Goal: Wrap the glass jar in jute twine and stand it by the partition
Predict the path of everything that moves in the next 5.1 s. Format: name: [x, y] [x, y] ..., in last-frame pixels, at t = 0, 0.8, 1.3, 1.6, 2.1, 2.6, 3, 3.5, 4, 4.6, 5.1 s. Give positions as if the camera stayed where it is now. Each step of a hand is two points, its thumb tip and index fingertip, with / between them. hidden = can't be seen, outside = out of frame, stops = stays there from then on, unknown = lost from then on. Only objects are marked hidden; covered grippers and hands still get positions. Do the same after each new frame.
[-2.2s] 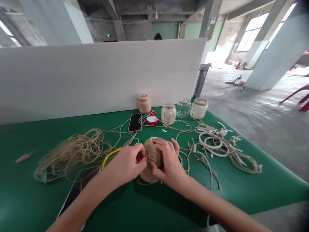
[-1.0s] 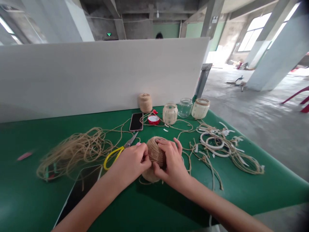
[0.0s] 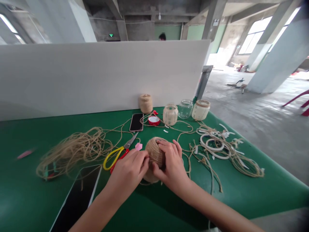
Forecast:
left hand: [146, 159]/[148, 159] [147, 159]/[149, 163] [147, 157]/[147, 161] [143, 153]/[142, 157] [127, 152]/[131, 151] [144, 162]/[143, 167] [144, 160]/[146, 162] [143, 155]/[143, 157] [144, 152]/[144, 157] [146, 158]/[151, 139] [147, 161]/[151, 142]
right hand: [156, 163]/[157, 149] [157, 163]/[157, 149] [156, 164]/[157, 149] [156, 164]/[156, 149] [158, 162]/[159, 148] [158, 162]/[159, 148] [157, 163]/[158, 148] [156, 163]/[158, 147] [156, 164]/[157, 148] [159, 168]/[156, 151] [161, 170]/[157, 152]

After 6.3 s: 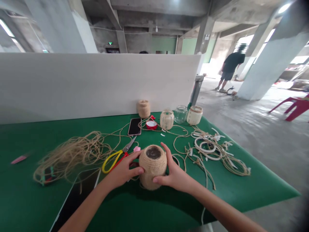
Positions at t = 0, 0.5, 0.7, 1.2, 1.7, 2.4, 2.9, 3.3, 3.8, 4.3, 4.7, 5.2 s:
twine-wrapped glass jar: [153, 167] [155, 154] [154, 153] [145, 144] [142, 134] [150, 134] [149, 134] [149, 134] [149, 134] [149, 133] [149, 133] [125, 118]
short looped piece of jute twine: [143, 184] [143, 184] [143, 184] [143, 184] [140, 197] [149, 183] stops
left hand: [145, 169]/[148, 150] [153, 171]/[139, 142] [158, 168]/[148, 143] [136, 144]/[133, 132] [141, 125]/[138, 122] [154, 127]/[153, 117] [150, 134]/[147, 120] [143, 135]/[140, 124] [141, 136]/[138, 126] [152, 143]/[138, 124] [153, 143]/[140, 125] [125, 117]/[119, 117]
right hand: [154, 182]/[162, 143] [165, 141]/[154, 149] [163, 142]/[150, 148] [162, 152]/[153, 154] [154, 220]/[144, 200] [165, 170]/[160, 162] [167, 145]/[167, 144] [158, 134]/[159, 137] [172, 138]/[171, 129] [164, 136]/[159, 128] [167, 140]/[161, 137] [167, 141]/[162, 140]

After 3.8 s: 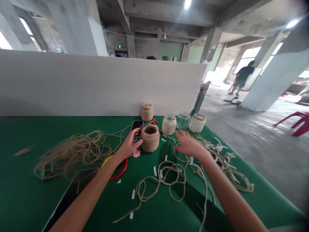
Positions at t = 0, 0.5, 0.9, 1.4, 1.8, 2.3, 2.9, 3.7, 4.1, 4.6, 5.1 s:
twine-wrapped glass jar: [150, 138] [150, 137] [150, 137] [127, 120] [130, 109] [132, 111] stops
red jar lid: [154, 128] [154, 128] [154, 128] [154, 128] [154, 128] [154, 128] [154, 127] [151, 154] stops
thin white tape roll: [168, 173] [168, 173] [168, 173] [168, 173] [168, 173] [168, 173] [168, 173] [168, 173] [168, 173] [161, 169] [152, 148]
left hand: [142, 140]/[140, 129] [153, 148]/[139, 127] [153, 147]/[142, 128] [128, 119]/[122, 119] [136, 112]/[122, 106] [138, 115]/[126, 109] [154, 132]/[155, 131] [146, 149]/[150, 146] [155, 161]/[157, 160] [156, 167]/[155, 161] [145, 148]/[145, 148]
right hand: [173, 145]/[173, 135] [165, 142]/[161, 133] [167, 146]/[162, 142] [168, 146]/[162, 146] [166, 148]/[161, 148] [165, 149]/[161, 149] [165, 148]/[162, 148] [170, 142]/[165, 140] [163, 153]/[159, 151] [160, 160]/[162, 159] [159, 150]/[157, 148]

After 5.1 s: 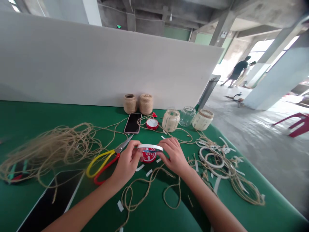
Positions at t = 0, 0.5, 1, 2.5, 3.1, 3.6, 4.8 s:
thin white tape roll: [150, 150] [151, 153] [146, 155] [151, 156] [155, 159] [157, 165] [166, 156]
left hand: [142, 149]/[142, 148] [143, 153]/[146, 154] [134, 141]/[138, 147] [140, 156]/[148, 156] [148, 159]/[151, 152] [144, 159]/[146, 161] [141, 156]/[140, 160]
right hand: [158, 152]/[157, 148] [151, 163]/[155, 162] [153, 162]/[150, 163] [157, 159]/[154, 160] [163, 151]/[158, 155] [161, 148]/[159, 156] [167, 145]/[166, 150]

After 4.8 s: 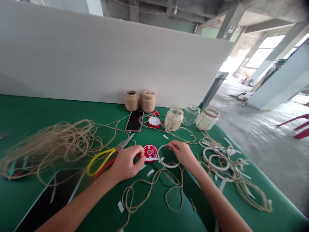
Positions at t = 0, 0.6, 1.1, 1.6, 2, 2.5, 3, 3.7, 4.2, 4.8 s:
thin white tape roll: [168, 156] [168, 160] [169, 159] [170, 160] stops
left hand: [143, 156]/[141, 160] [142, 164]/[152, 146] [148, 160]/[151, 150] [145, 154]/[149, 147] [142, 151]/[149, 150] [143, 151]/[149, 151] [142, 150]/[148, 150] [142, 149]/[147, 149] [143, 150]/[148, 149] [144, 151]/[150, 150]
right hand: [170, 145]/[168, 150] [167, 146]/[166, 153] [167, 146]/[167, 152] [166, 147]/[168, 155] [164, 150]/[168, 157] [162, 150]/[167, 158] stops

